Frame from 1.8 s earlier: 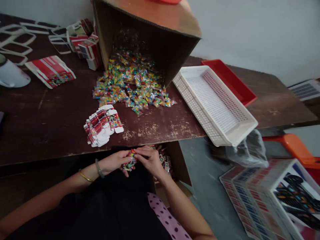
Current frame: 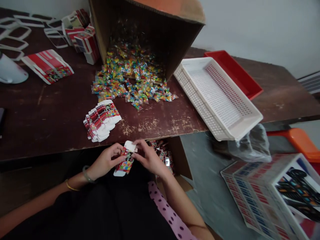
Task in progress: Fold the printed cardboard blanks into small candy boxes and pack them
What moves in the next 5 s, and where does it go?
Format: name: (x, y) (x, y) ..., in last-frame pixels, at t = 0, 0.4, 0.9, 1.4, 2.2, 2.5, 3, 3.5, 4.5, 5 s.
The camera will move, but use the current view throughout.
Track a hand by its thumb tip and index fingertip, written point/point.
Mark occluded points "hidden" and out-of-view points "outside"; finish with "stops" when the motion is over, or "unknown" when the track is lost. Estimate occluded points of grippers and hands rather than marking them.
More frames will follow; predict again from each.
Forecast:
small printed candy box: (126, 160) (132, 166) (126, 176) (122, 179) (110, 161) (127, 136) (125, 149) (121, 151) (121, 146) (120, 146)
clear packet of colorful candy: hidden hidden hidden hidden (171, 99) (139, 137) (128, 145) (123, 145) hidden hidden
left hand: (127, 156)/(126, 152) (129, 166)/(133, 158) (127, 165)/(129, 164) (122, 170)/(133, 163) (108, 163)/(114, 158) (130, 137)/(132, 135) (131, 151)/(133, 147) (129, 148)/(131, 145) (120, 139)/(129, 139) (121, 138)/(129, 139)
right hand: (131, 154)/(131, 146) (138, 157)/(135, 158) (129, 169)/(127, 165) (125, 169)/(121, 167) (163, 107)/(167, 100) (148, 142)/(145, 135) (128, 138)/(125, 138) (124, 144)/(121, 143) (126, 140)/(121, 138) (123, 140)/(120, 135)

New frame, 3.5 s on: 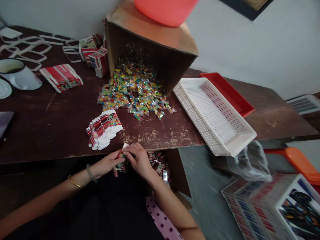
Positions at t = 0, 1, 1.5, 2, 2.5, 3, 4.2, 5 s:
left hand: (128, 158)/(130, 154) (121, 148)/(129, 148) (122, 147)/(129, 148) (126, 154)/(130, 154) (127, 155)/(132, 156) (128, 154)/(130, 156) (116, 155)/(118, 158) (98, 139)/(96, 131)
right hand: (125, 153)/(121, 152) (126, 149)/(122, 147) (123, 150)/(121, 144) (128, 153)/(124, 150) (129, 158)/(125, 153) (129, 156)/(125, 153) (117, 127)/(113, 123) (105, 122)/(111, 111)

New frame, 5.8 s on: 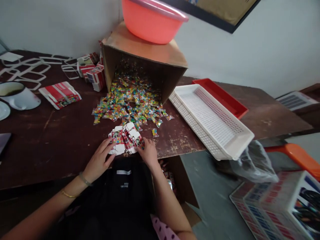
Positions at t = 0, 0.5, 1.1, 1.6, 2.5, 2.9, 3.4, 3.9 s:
small printed candy box: (117, 141) (117, 162) (118, 171) (124, 199) (112, 203) (117, 184) (122, 164) (127, 167)
clear packet of colorful candy: (155, 133) (155, 133) (155, 133) (155, 133) (155, 133) (155, 133) (155, 150) hidden
left hand: (115, 153)/(117, 143) (124, 160)/(126, 160) (126, 170)/(121, 172) (125, 194)/(126, 186) (116, 198)/(123, 175) unknown
right hand: (137, 146)/(142, 138) (119, 168)/(120, 153) (125, 167)/(122, 163) (132, 188)/(129, 182) (118, 199)/(112, 190) (153, 145)/(152, 138) (154, 159)/(153, 149) (132, 164)/(130, 163)

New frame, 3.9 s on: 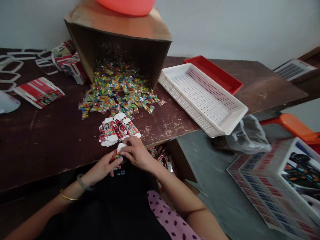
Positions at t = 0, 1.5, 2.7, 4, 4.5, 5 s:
small printed candy box: hidden hidden (119, 169) (110, 194) (108, 195) (112, 170)
clear packet of colorful candy: (150, 109) (150, 109) (150, 109) (150, 109) (150, 109) (153, 117)
left hand: (123, 157)/(124, 155) (119, 153)/(126, 149) (124, 166)/(121, 163) (112, 190)/(120, 166) (111, 190)/(119, 167) unknown
right hand: (122, 152)/(121, 151) (139, 147)/(137, 139) (123, 164)/(123, 156) (114, 192)/(108, 184) (110, 190)/(100, 188) (146, 129)/(148, 119)

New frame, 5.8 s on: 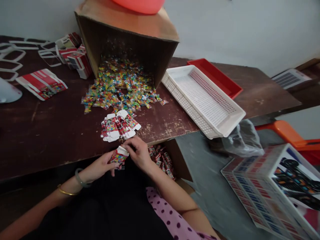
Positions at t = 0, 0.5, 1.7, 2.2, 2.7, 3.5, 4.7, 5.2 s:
small printed candy box: (119, 157) (114, 157) (112, 157) (151, 147) (128, 155) hidden hidden hidden
small printed candy box: hidden hidden hidden hidden hidden (113, 145) (105, 165) (123, 170)
left hand: (122, 163)/(125, 158) (120, 158)/(121, 157) (115, 154)/(120, 153) (127, 155)/(133, 147) (129, 158)/(135, 151) (116, 145)/(120, 140) (117, 165)/(116, 165) (123, 171)/(126, 159)
right hand: (127, 143)/(126, 145) (122, 146)/(121, 148) (119, 151)/(114, 146) (157, 139)/(153, 135) (135, 150)/(136, 143) (125, 151)/(124, 136) (113, 162)/(112, 161) (131, 159)/(130, 162)

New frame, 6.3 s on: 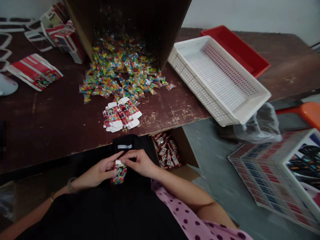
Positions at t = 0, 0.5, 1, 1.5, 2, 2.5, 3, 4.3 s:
small printed candy box: (119, 173) (114, 157) (110, 144) (127, 146) (121, 146) (126, 149) (125, 149) hidden
clear packet of colorful candy: (170, 87) (170, 87) (154, 106) (129, 137) hidden hidden hidden hidden
right hand: (122, 159)/(117, 161) (143, 107)/(141, 105) (150, 131)/(150, 120) (129, 134)/(129, 131) (132, 136)/(128, 134) (129, 145)/(125, 144) (129, 143)/(124, 140) (121, 138)/(121, 134)

